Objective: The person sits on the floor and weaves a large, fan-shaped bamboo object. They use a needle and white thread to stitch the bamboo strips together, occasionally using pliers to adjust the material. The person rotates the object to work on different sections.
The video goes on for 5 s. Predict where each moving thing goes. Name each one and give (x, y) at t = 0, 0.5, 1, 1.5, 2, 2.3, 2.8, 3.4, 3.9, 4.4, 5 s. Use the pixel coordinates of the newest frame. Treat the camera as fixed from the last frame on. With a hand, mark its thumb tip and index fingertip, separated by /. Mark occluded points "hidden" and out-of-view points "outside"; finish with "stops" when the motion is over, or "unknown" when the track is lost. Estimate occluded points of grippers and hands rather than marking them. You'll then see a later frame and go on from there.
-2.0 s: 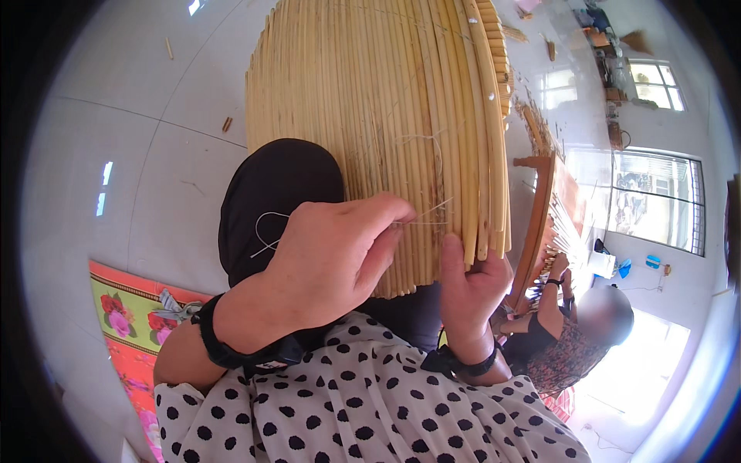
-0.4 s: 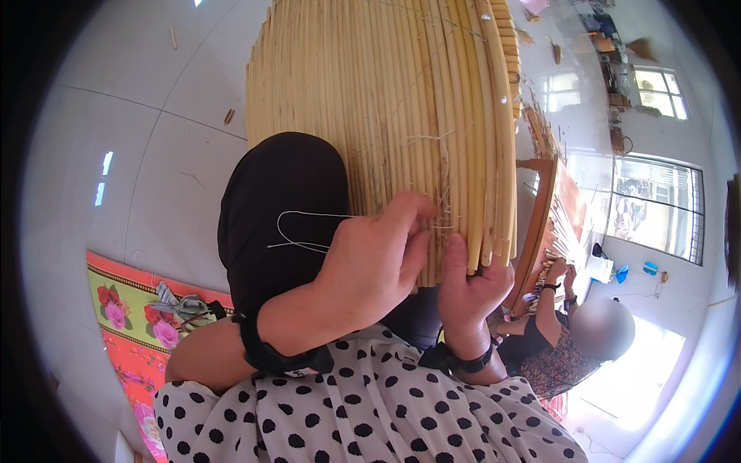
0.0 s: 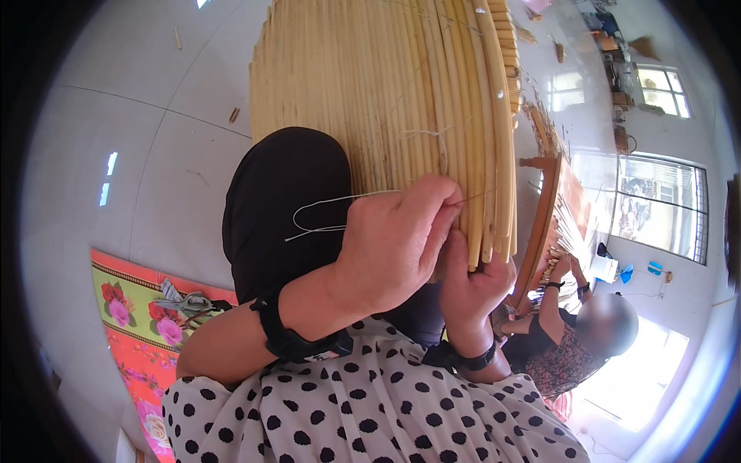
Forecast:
round woven bamboo panel: (391, 109) (391, 112) (390, 113) (393, 113) (391, 114) (392, 114) (386, 106) (201, 111) (162, 166) (171, 170) (179, 163)
needle with white thread: (465, 200) (439, 226) (436, 231) (437, 231) (436, 231) (436, 232) (407, 241) hidden hidden hidden hidden
left hand: (444, 206)/(443, 199) (403, 251)/(410, 235) (398, 254)/(418, 230) (400, 253)/(417, 233) (407, 256)/(406, 251) (404, 254)/(410, 246) (370, 255)/(385, 242) (213, 337)/(215, 313) (154, 378)/(157, 356) (152, 386)/(154, 364) (161, 365)/(167, 352)
right hand: (447, 230)/(463, 222) (446, 231)/(459, 225) (444, 230)/(457, 224) (443, 231)/(459, 224) (442, 231)/(458, 223) (443, 230)/(458, 222) (419, 236)/(433, 218) (291, 316)/(300, 246) (263, 367)/(232, 290) (261, 377)/(221, 283) (269, 374)/(233, 285)

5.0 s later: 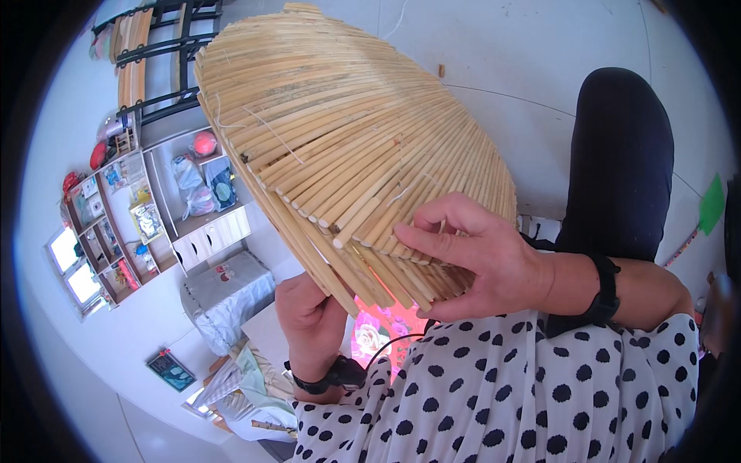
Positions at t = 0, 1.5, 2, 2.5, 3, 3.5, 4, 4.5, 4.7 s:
round woven bamboo panel: (351, 150) (325, 159) (339, 117) (341, 129) (412, 110) (426, 91) (421, 89) stops
needle with white thread: hidden hidden hidden (433, 236) (478, 211) (488, 198) (477, 201) (490, 193) (486, 195)
left hand: (348, 284)/(354, 276) (389, 270)/(401, 251) (431, 213)/(460, 215) (421, 254)/(433, 254) (456, 233)/(461, 217) (467, 217)/(472, 197) (469, 224)/(464, 228) (468, 215)/(472, 201) (466, 217)/(470, 203)
right hand: (431, 305)/(400, 232) (438, 281)/(429, 220) (465, 240)/(470, 192) (492, 227)/(483, 190) (529, 191)/(541, 175) (548, 176)/(555, 155) (550, 175)/(554, 150) stops

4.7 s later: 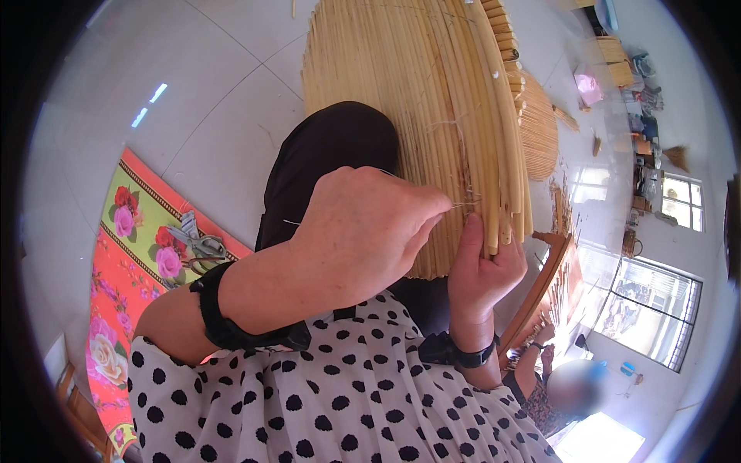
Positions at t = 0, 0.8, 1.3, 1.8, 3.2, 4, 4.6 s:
round woven bamboo panel: (419, 112) (417, 115) (418, 116) (416, 114) (352, 103) (380, 103) (377, 108)
needle with white thread: (455, 206) (436, 220) (443, 217) (443, 215) hidden hidden hidden
left hand: (417, 217)/(428, 207) (398, 230)/(412, 219) (411, 234)/(422, 221) (410, 234)/(419, 223) (301, 264)/(306, 258) (307, 269)/(326, 259) (305, 258)/(321, 252)
right hand: (472, 214)/(482, 202) (451, 222)/(464, 208) (461, 219)/(470, 207) (460, 219)/(470, 210) (361, 282)/(395, 222) (363, 299)/(396, 207) (354, 296)/(398, 207)

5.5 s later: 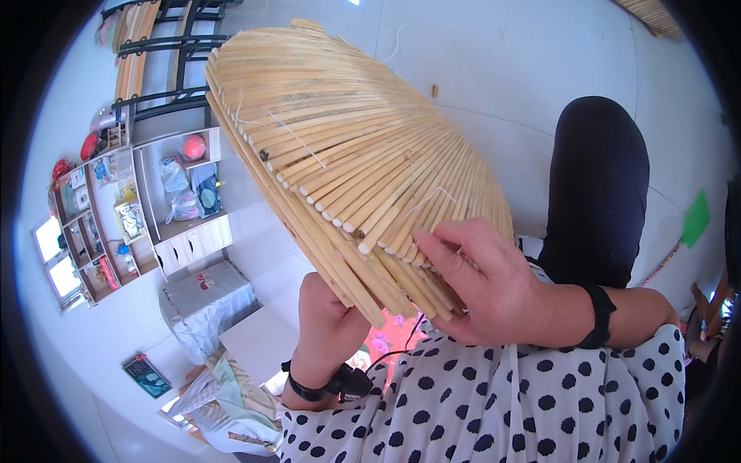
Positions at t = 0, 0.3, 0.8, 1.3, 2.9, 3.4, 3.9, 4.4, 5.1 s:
round woven bamboo panel: (353, 156) (340, 161) (383, 112) (413, 106) (459, 71) (458, 69) (470, 71) (481, 77) (484, 76)
needle with white thread: hidden hidden hidden (471, 207) hidden hidden hidden (530, 135) (562, 98)
left hand: (383, 292)/(383, 268) (407, 271)/(404, 221) (468, 214)/(484, 220) (471, 204)/(453, 244) unknown
right hand: (440, 300)/(421, 233) (462, 283)/(443, 220) (503, 222)/(500, 179) (512, 195)/(517, 166) (568, 129)/(597, 124) (570, 125)/(593, 117) (574, 127)/(592, 118) (586, 134)/(600, 120) (584, 144)/(596, 131)

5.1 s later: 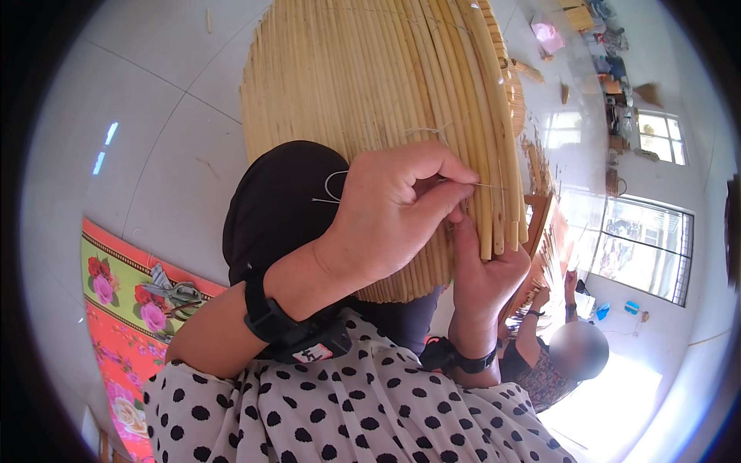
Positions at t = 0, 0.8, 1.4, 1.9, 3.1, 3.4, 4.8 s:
round woven bamboo panel: (386, 130) (388, 130) (384, 127) (385, 128) (392, 124) (378, 120) (250, 182)
needle with white thread: (482, 185) (462, 168) (429, 219) (435, 221) (443, 221) (426, 239) hidden
left hand: (463, 187)/(468, 184) (427, 175)/(433, 174) (397, 232)/(392, 229) (406, 238)/(405, 231) (408, 235)/(410, 231) (392, 251)/(396, 248) (199, 358)/(210, 352)
right hand: (459, 214)/(467, 207) (456, 215)/(465, 208) (458, 213)/(464, 214) (456, 218)/(462, 207) (453, 218)/(461, 211) (427, 240)/(444, 224) (322, 398)/(298, 308)

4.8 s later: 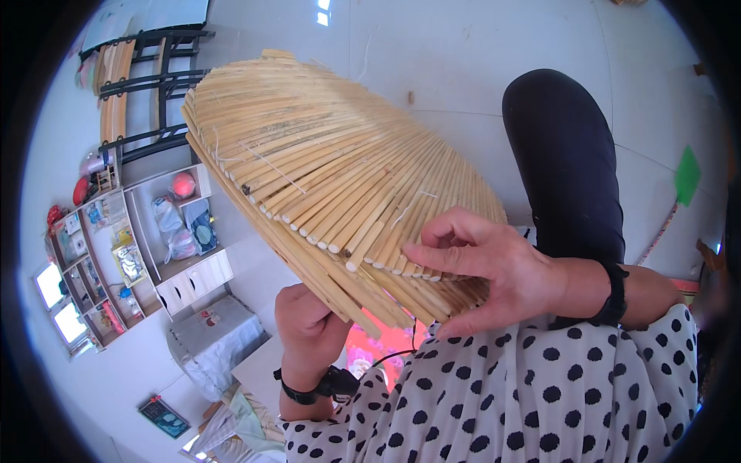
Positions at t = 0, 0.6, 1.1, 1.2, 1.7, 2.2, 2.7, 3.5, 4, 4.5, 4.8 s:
round woven bamboo panel: (342, 179) (347, 186) (348, 187) (348, 186) (337, 185) (329, 178) (362, 133) (417, 86) (435, 81) (437, 82) (436, 88)
needle with white thread: hidden hidden hidden hidden hidden hidden hidden (368, 230) (472, 157) (494, 155) (473, 161)
left hand: (353, 298)/(358, 293) (360, 288)/(354, 274) (371, 297)/(365, 279) (370, 299)/(366, 280) (388, 288)/(376, 238) (408, 262)/(419, 234) (453, 202)/(455, 202) (372, 244)/(346, 263) (459, 174)/(458, 176) (483, 180)/(475, 176) (467, 198)/(458, 192)
right hand: (444, 335)/(407, 253) (443, 336)/(407, 259) (444, 338)/(409, 256) (445, 338)/(409, 256) (437, 319)/(423, 247) (448, 273)/(449, 224) (480, 212)/(491, 194) (542, 147)/(559, 143) (558, 131)/(579, 140) (561, 143)/(580, 148) (555, 153)/(573, 152)

